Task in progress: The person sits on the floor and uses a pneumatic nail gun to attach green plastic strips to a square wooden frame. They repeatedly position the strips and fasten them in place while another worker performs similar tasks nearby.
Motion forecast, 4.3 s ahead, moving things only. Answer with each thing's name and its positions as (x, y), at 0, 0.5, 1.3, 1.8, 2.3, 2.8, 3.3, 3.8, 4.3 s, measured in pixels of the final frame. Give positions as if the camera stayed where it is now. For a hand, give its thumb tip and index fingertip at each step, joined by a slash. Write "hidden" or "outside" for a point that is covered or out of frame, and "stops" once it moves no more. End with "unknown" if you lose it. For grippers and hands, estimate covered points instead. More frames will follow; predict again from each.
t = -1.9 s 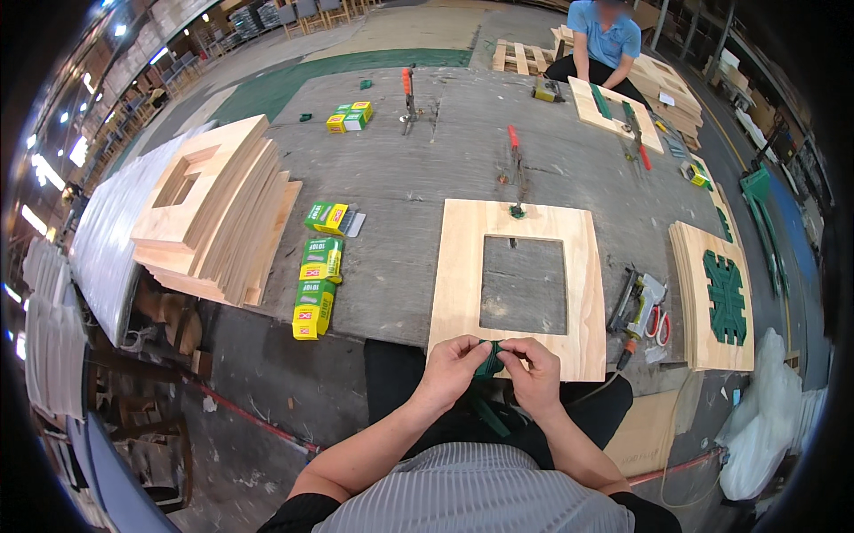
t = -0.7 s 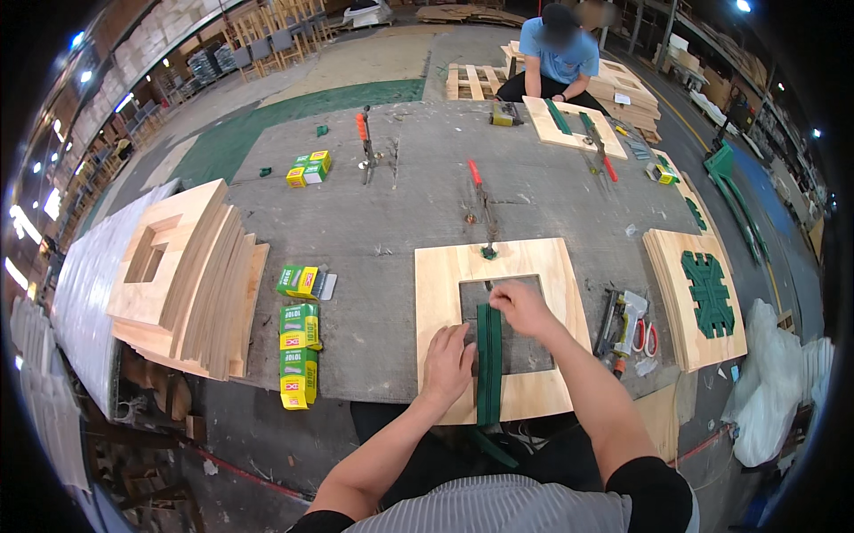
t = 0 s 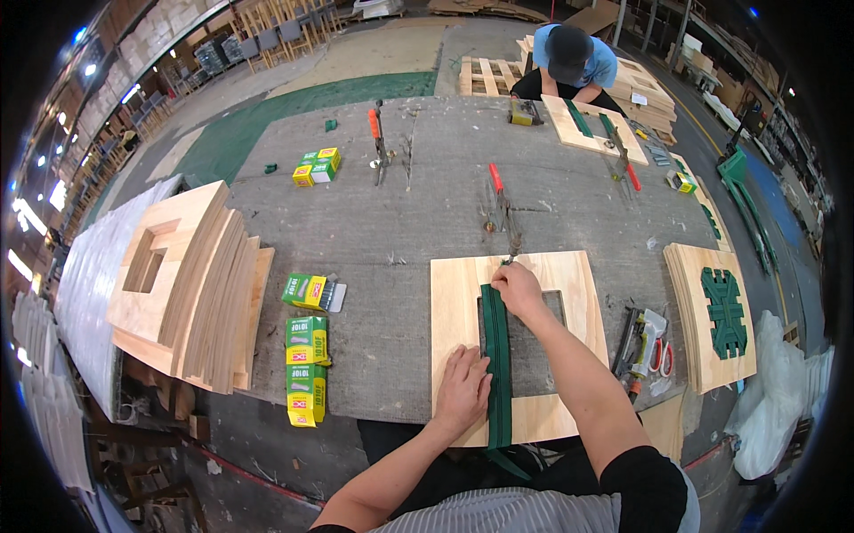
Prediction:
pneumatic nail gun: (646, 344) (646, 344) (641, 343) (649, 335) (549, 304) (516, 301) stops
left hand: (489, 377)/(486, 358) (493, 316)/(487, 292) (493, 312)/(488, 287) (497, 314)/(493, 287) (496, 314)/(491, 287) (498, 315)/(493, 287) (494, 315)/(491, 290) (492, 317)/(490, 310) (491, 318)/(488, 312)
right hand: (494, 281)/(495, 280) (492, 282)/(494, 280) (648, 332)/(658, 340) (645, 332)/(660, 329) (537, 289)/(545, 283) (501, 289)/(510, 284) (497, 289)/(504, 286) (491, 292)/(499, 289) (495, 297)/(503, 292)

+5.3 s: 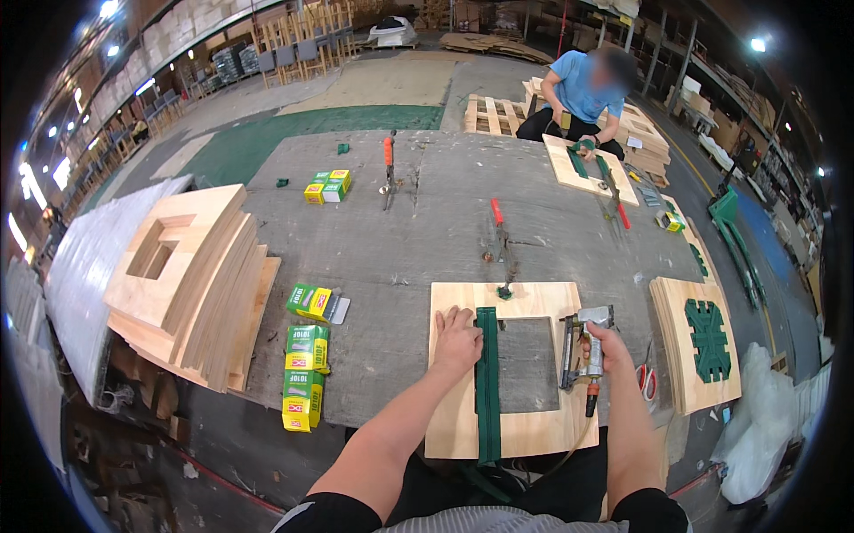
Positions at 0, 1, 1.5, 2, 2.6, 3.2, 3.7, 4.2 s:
left hand: (480, 337)/(480, 332) (490, 464)/(493, 466) (468, 488)/(465, 478) (471, 446)/(504, 415) (466, 451)/(498, 428) (468, 451)/(497, 431) (470, 453)/(497, 435) (481, 469)/(470, 457)
right hand: (583, 319)/(578, 326) (522, 395)/(516, 398) (492, 396)/(478, 406) (484, 436)/(476, 448) (480, 450)/(473, 461) (480, 457)/(475, 468) (478, 458)/(473, 470) (473, 456)/(469, 456)

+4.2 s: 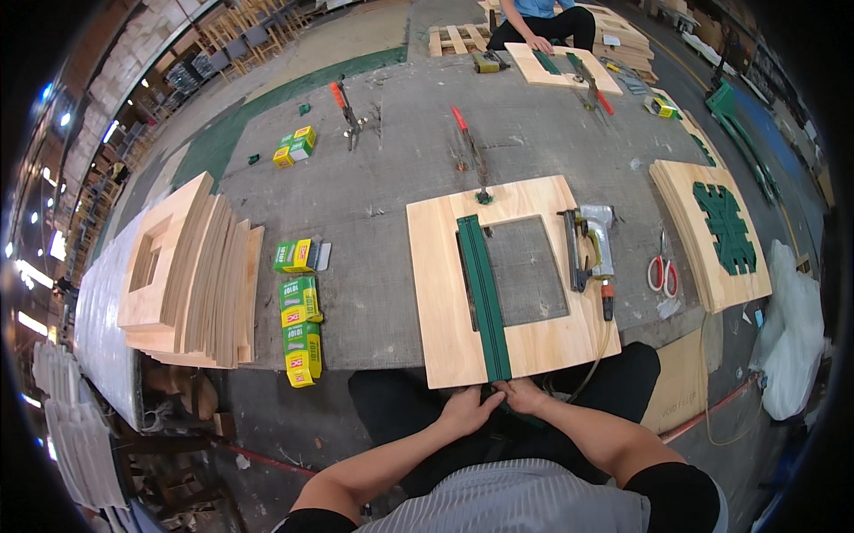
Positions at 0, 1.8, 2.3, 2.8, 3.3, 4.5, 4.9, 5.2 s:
pneumatic nail gun: (594, 243) (522, 366) (510, 371) (496, 374) (511, 379) (511, 381) (497, 380) (486, 382)
green webbing strip: (482, 286) (498, 290) (502, 285) (500, 282) (494, 281) (482, 271) stops
left hand: (500, 396)/(489, 384) (505, 370)/(501, 352) (496, 364)/(493, 343) (507, 371)/(503, 352) (514, 375)/(509, 361) (487, 288)/(497, 294) stops
right hand: (493, 382)/(490, 384) (526, 357)/(532, 352) (510, 365)/(515, 359) (499, 370)/(506, 360) (509, 368)/(514, 366) (504, 361)/(519, 343) (496, 364)/(512, 341) (487, 365)/(498, 349)

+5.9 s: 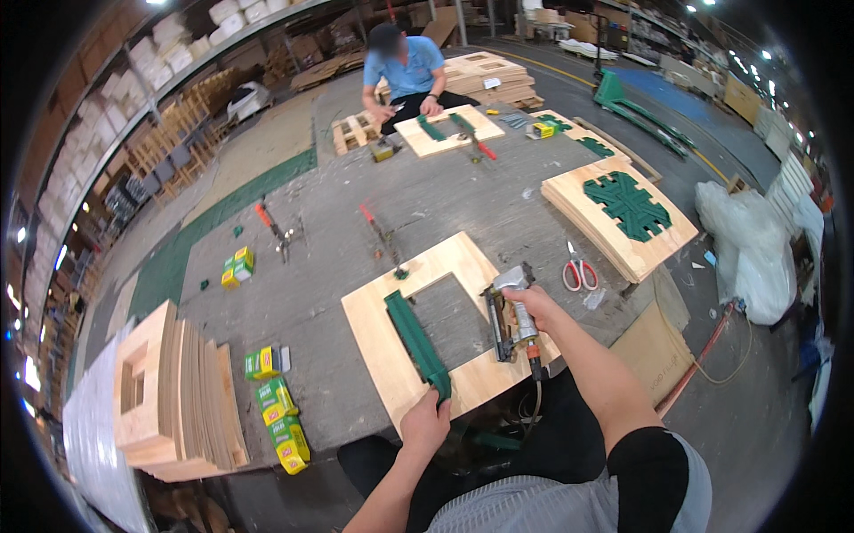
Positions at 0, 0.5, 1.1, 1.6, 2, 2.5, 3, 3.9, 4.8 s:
pneumatic nail gun: (515, 309) (514, 303) (514, 303) (514, 303) (514, 303) (514, 303) (514, 303) (545, 289) (552, 284)
red-handled scissors: (578, 268) (584, 264) (537, 294) (478, 370) (473, 371) (486, 324) (577, 290) stops
green webbing strip: hidden hidden hidden hidden hidden (420, 417) (452, 452) (424, 420) (483, 387)
left hand: (450, 401)/(438, 396) (458, 410)/(448, 403) (398, 367)/(411, 374) (404, 359)/(416, 366) (401, 361)/(412, 371) (399, 414)/(407, 416) (417, 428)/(440, 431) (423, 423)/(426, 415) (484, 397)/(486, 393)
right hand: (502, 289)/(504, 295) (559, 268)/(567, 271) (537, 302)/(533, 277) (491, 381)/(482, 359) (490, 379)/(475, 364) (488, 331)/(491, 307) (528, 299)/(537, 296) (536, 289)/(539, 276) (492, 379)/(488, 379)

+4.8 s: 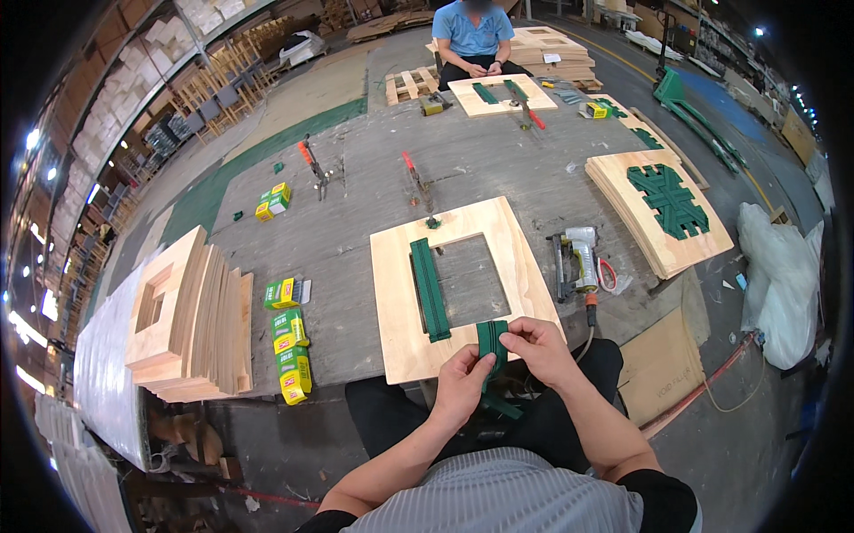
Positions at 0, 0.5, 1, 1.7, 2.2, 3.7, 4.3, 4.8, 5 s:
green webbing strip: (492, 345) (497, 354) (496, 352) (510, 347) (498, 302) stops
left hand: (491, 355)/(494, 352) (487, 342)/(488, 344) (496, 350)/(493, 343) (506, 345)/(503, 332) (503, 377)/(505, 369) (476, 256)/(469, 234) stops
right hand: (503, 338)/(499, 338) (511, 348)/(512, 341) (513, 350)/(514, 343) (521, 341)/(521, 335) (486, 240)/(487, 240) (475, 232)/(477, 230) (473, 231)/(477, 228) (477, 221)/(481, 225) (559, 217)/(562, 222)

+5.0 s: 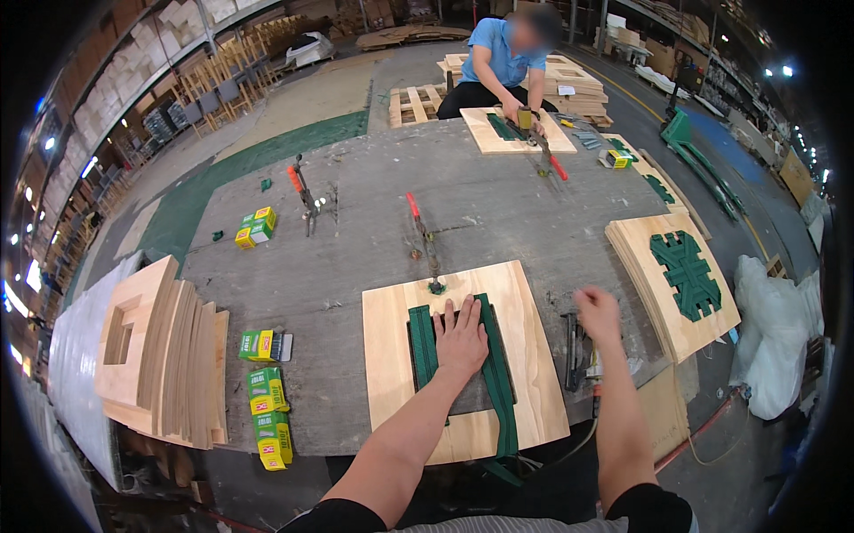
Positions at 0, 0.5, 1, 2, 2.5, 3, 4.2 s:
pneumatic nail gun: (583, 349) (588, 340) (546, 317) (495, 313) (494, 312) (499, 314) (584, 324)
right hand: (574, 292)/(576, 296) (591, 338)/(605, 335) (529, 284)/(536, 284) (478, 298)/(486, 295) (475, 299)/(483, 295) (479, 304)/(487, 297) (580, 305)/(583, 313)

